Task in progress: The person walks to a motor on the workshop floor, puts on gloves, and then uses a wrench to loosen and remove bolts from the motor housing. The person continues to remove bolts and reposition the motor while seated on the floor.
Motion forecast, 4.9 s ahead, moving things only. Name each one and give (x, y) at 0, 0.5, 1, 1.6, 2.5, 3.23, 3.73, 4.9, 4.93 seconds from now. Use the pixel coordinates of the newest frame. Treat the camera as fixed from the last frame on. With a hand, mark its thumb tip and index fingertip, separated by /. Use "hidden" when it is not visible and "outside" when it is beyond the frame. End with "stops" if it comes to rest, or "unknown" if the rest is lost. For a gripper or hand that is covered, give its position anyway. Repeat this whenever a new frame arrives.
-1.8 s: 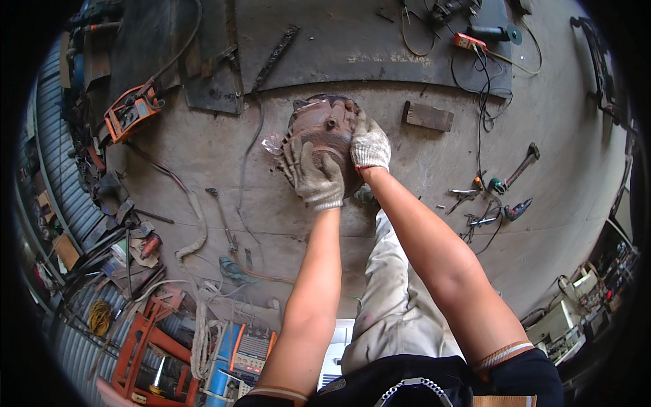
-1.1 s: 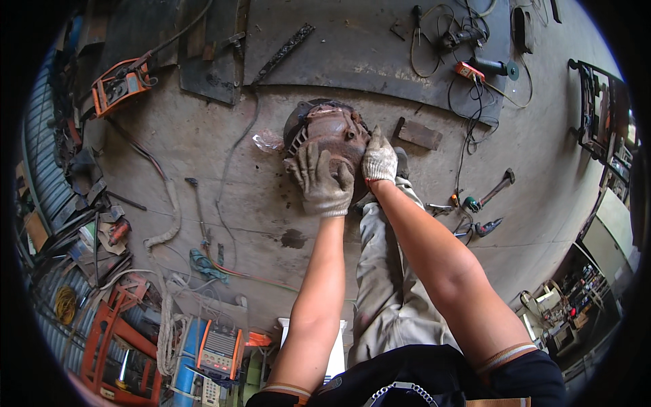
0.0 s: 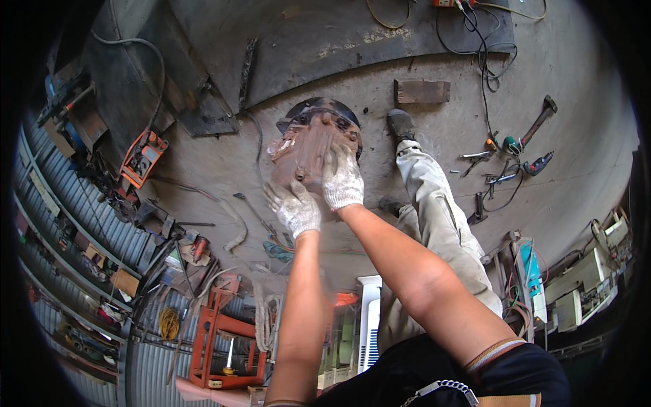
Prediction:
rusty finned electric motor: (313, 148) (313, 151) (312, 149) (317, 146) (327, 155) (314, 157) (293, 150) (322, 164) (322, 164)
long L-shaped hex key: hidden hidden hidden hidden (429, 182) (429, 182) (424, 171) (413, 254) (414, 253)
left hand: (295, 180)/(268, 179) (299, 179)/(274, 173) (298, 178)/(277, 171) (300, 173)/(274, 172) (277, 159)/(259, 157) (271, 150)/(253, 151) (259, 153)/(228, 165) (294, 148)/(269, 147) (294, 149)/(269, 148)
right hand: (327, 158)/(335, 146) (328, 158)/(334, 147) (328, 158)/(334, 148) (322, 157)/(332, 145) (314, 138)/(318, 135) (404, 187)/(399, 188) (418, 178)/(423, 177) (410, 248)/(408, 242) (411, 246)/(409, 240)

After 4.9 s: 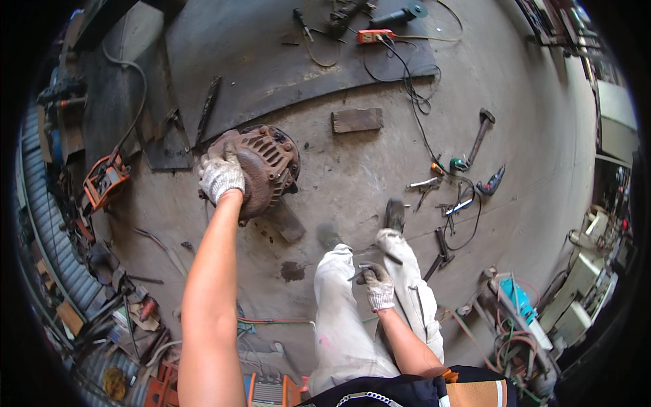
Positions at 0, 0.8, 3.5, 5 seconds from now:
rusty finned electric motor: (256, 167) (257, 164) hidden (258, 180)
long L-shaped hex key: (366, 269) (387, 248) (415, 140) (306, 151)
left hand: (230, 142)/(210, 148) (227, 157)/(206, 161) unknown
right hand: (364, 272)/(361, 266) (383, 261)/(386, 255) (407, 130)/(404, 131) (303, 155)/(297, 150)

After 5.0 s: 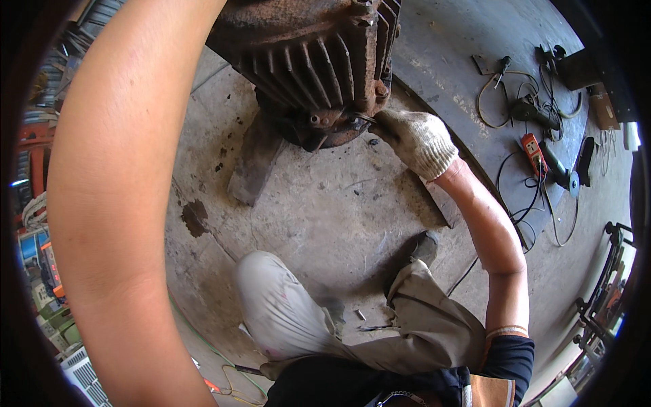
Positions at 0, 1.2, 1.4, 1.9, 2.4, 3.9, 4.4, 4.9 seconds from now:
rusty finned electric motor: (310, 56) (308, 58) (309, 59) (308, 60) (312, 63) (312, 46) (310, 47) (309, 37)
long L-shaped hex key: (392, 129) (416, 96) (417, 92) (394, 152) (361, 172) (347, 172) (415, 106) (395, 92)
right hand: (380, 130)/(379, 119) (392, 107)/(384, 102) (389, 103)/(385, 97) (374, 134)/(382, 138) (341, 141)/(348, 158) (333, 138)/(333, 155) (406, 97)/(395, 95) (379, 111)/(375, 92)

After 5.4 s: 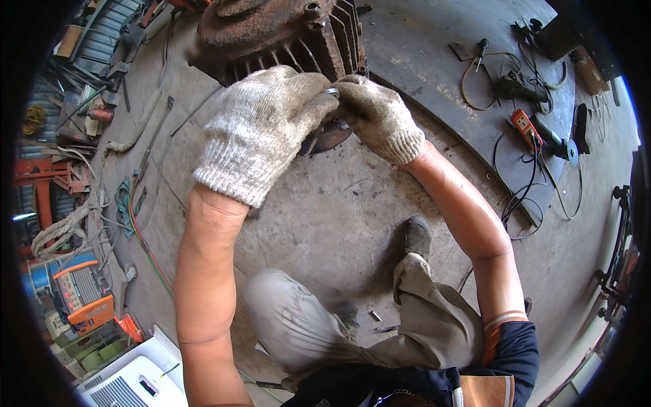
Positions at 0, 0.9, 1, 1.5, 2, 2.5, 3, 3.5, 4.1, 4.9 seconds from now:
long L-shaped hex key: (334, 94) (321, 91) (324, 87) (326, 108) (318, 107) (309, 102) (299, 98) (317, 92) (298, 131) (358, 223)
left hand: (324, 102)/(320, 80) (316, 89)/(308, 78) (322, 91)/(314, 75) (322, 112)/(311, 90) (332, 99)/(330, 88) (333, 59)/(306, 81) (300, 113)/(328, 80) (303, 97)/(315, 76) (292, 120)/(291, 118) (339, 230)/(328, 226)
right hand: (329, 112)/(325, 87) (320, 111)/(323, 94) (322, 110)/(324, 94) (324, 117)/(323, 98) (320, 114)/(318, 95) (314, 114)/(317, 97) (312, 121)/(314, 110) (317, 114)/(315, 102) (322, 149)/(317, 135) (372, 237)/(377, 234)

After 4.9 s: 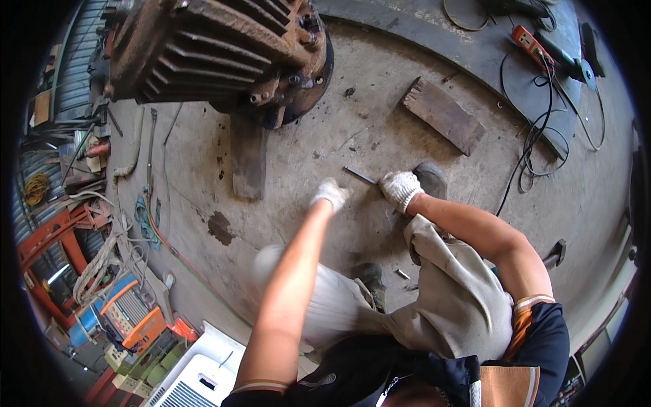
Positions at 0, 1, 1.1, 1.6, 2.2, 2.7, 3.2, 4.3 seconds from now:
long L-shaped hex key: (366, 179) (309, 51) (300, 53) (252, 76) (242, 81) (234, 86) (213, 83) (220, 86)
left hand: (348, 190)/(338, 188) (299, 122)/(284, 114) (293, 124)/(279, 117) (243, 103)/(206, 76) (239, 49)/(232, 70) (218, 43)/(236, 48) (218, 78)/(217, 56) (192, 62)/(209, 73)
right hand: (384, 191)/(389, 186) (297, 61)/(300, 46) (288, 63)/(291, 49) (269, 90)/(258, 75) (270, 73)/(258, 54) (256, 73)/(250, 51) (243, 90)/(240, 65) (249, 93)/(245, 81)

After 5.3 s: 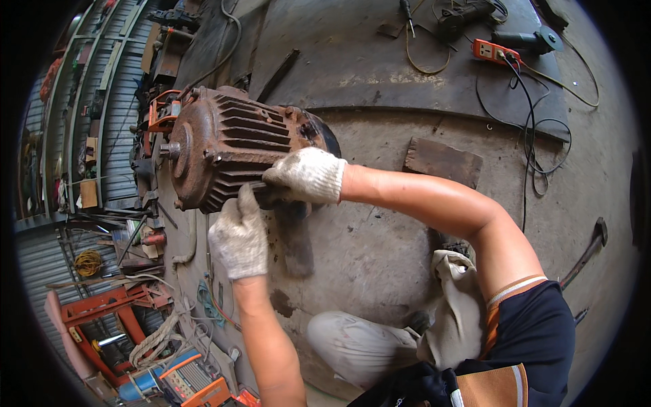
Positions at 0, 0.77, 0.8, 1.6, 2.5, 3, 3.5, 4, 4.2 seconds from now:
long L-shaped hex key: (256, 186) (257, 191) (256, 193) (275, 187) (247, 190) (268, 186) (267, 193) (258, 199) hidden
left hand: (245, 187)/(244, 207) (249, 208)/(243, 188) (248, 205)/(241, 190) (240, 166)/(232, 173) (251, 185)/(232, 188) (261, 197)/(247, 167) (267, 191)/(248, 208) (235, 187)/(265, 188) (264, 193)/(266, 195)
right hand: (279, 196)/(276, 183) (283, 193)/(281, 184) (284, 195)/(281, 184) (296, 170)/(299, 155) (285, 194)/(281, 188) (289, 194)/(285, 182) (285, 196)/(279, 180) (288, 194)/(279, 185) (288, 195)/(277, 190)

